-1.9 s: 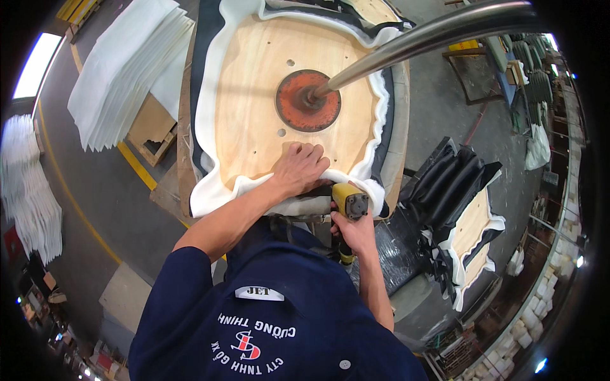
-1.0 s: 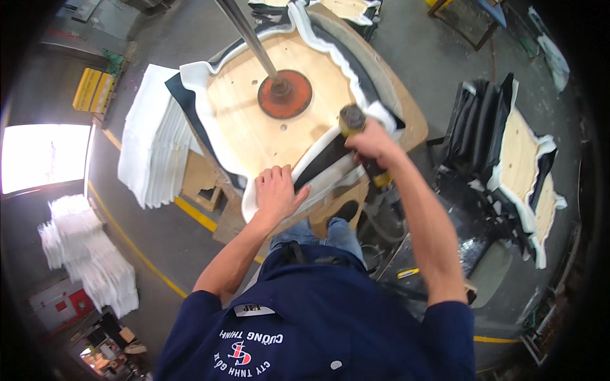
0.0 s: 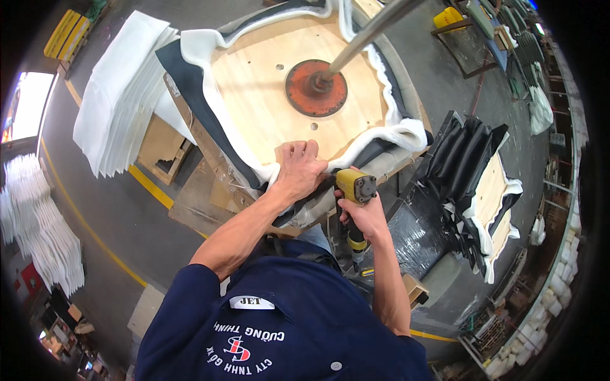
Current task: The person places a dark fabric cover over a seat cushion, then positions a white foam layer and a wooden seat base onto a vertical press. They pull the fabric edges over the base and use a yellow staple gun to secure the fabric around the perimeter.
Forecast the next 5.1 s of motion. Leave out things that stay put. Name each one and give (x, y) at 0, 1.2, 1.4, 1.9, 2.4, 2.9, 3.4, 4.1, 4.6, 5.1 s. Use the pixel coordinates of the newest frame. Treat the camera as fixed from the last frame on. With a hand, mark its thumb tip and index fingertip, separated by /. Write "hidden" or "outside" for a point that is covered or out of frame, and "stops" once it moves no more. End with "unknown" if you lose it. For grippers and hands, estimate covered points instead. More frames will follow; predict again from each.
yellow staple gun: (355, 192) (382, 173) (377, 173) (369, 171) (363, 168) (365, 167) (357, 173) (353, 169) (350, 169) (344, 178)
left hand: (323, 178)/(320, 170) (327, 198)/(350, 181) (328, 188)/(350, 174) (332, 192)/(351, 175) (332, 193)/(346, 176) (335, 196)/(344, 176) (324, 200)/(339, 175) (326, 197)/(336, 173) (330, 197)/(334, 171) (321, 209)/(327, 178)
right hand: (341, 203)/(349, 171) (369, 176)/(368, 172) (363, 176)/(362, 173) (355, 176)/(356, 173) (348, 176)/(349, 171) (354, 174)/(353, 171) (343, 181)/(344, 174) (339, 179)/(340, 175) (337, 181)/(338, 176) (330, 188)/(330, 181)

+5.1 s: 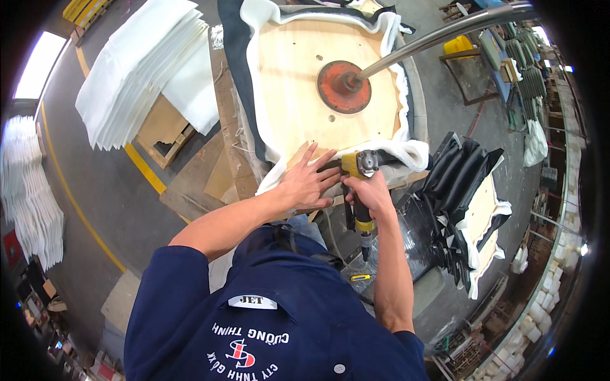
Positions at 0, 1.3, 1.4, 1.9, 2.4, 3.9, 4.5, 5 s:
yellow staple gun: (360, 172) (372, 236) (371, 251) (372, 242) (380, 248) (356, 209) (355, 173) (364, 165)
wooden seat base with white foam and dark fabric cover: (328, 92) (333, 92) (333, 92) (345, 97) (367, 110) (341, 96) stops
left hand: (332, 201)/(341, 173) (318, 198)/(330, 175) (317, 198)/(330, 175) (349, 197)/(365, 169) (374, 214)/(384, 184) (341, 165)/(333, 155) (338, 159)/(331, 152) (341, 155)/(337, 147)
right hand: (346, 179)/(346, 174) (357, 242)/(376, 213) (356, 258)/(375, 231) (361, 248)/(378, 226) (369, 249)/(390, 236) (343, 216)/(370, 188) (347, 184)/(365, 161) (361, 179)/(373, 156)

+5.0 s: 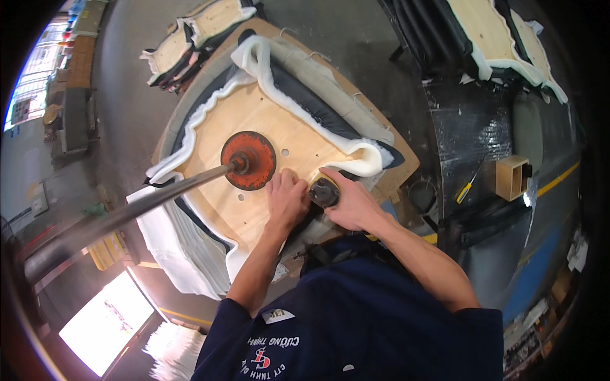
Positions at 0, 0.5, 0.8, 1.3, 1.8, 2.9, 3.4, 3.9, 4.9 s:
yellow staple gun: (324, 192) (328, 149) (354, 212) (353, 223) (358, 224) (327, 222) (325, 215) (369, 183) (351, 176)
left hand: (311, 192)/(303, 189) (298, 240)/(293, 237) (316, 225)/(308, 223) (327, 230)/(313, 233) (328, 231)/(315, 233) (307, 213)/(296, 211) (310, 207)/(300, 205) (289, 213)/(278, 204) (322, 182)/(315, 186)
right hand: (332, 208)/(326, 170) (340, 168)/(324, 142) (352, 229)/(345, 194) (349, 237)/(343, 204) (350, 238)/(345, 205) (321, 239)/(315, 204) (319, 230)/(315, 199) (357, 196)/(356, 178) (341, 194)/(339, 181)

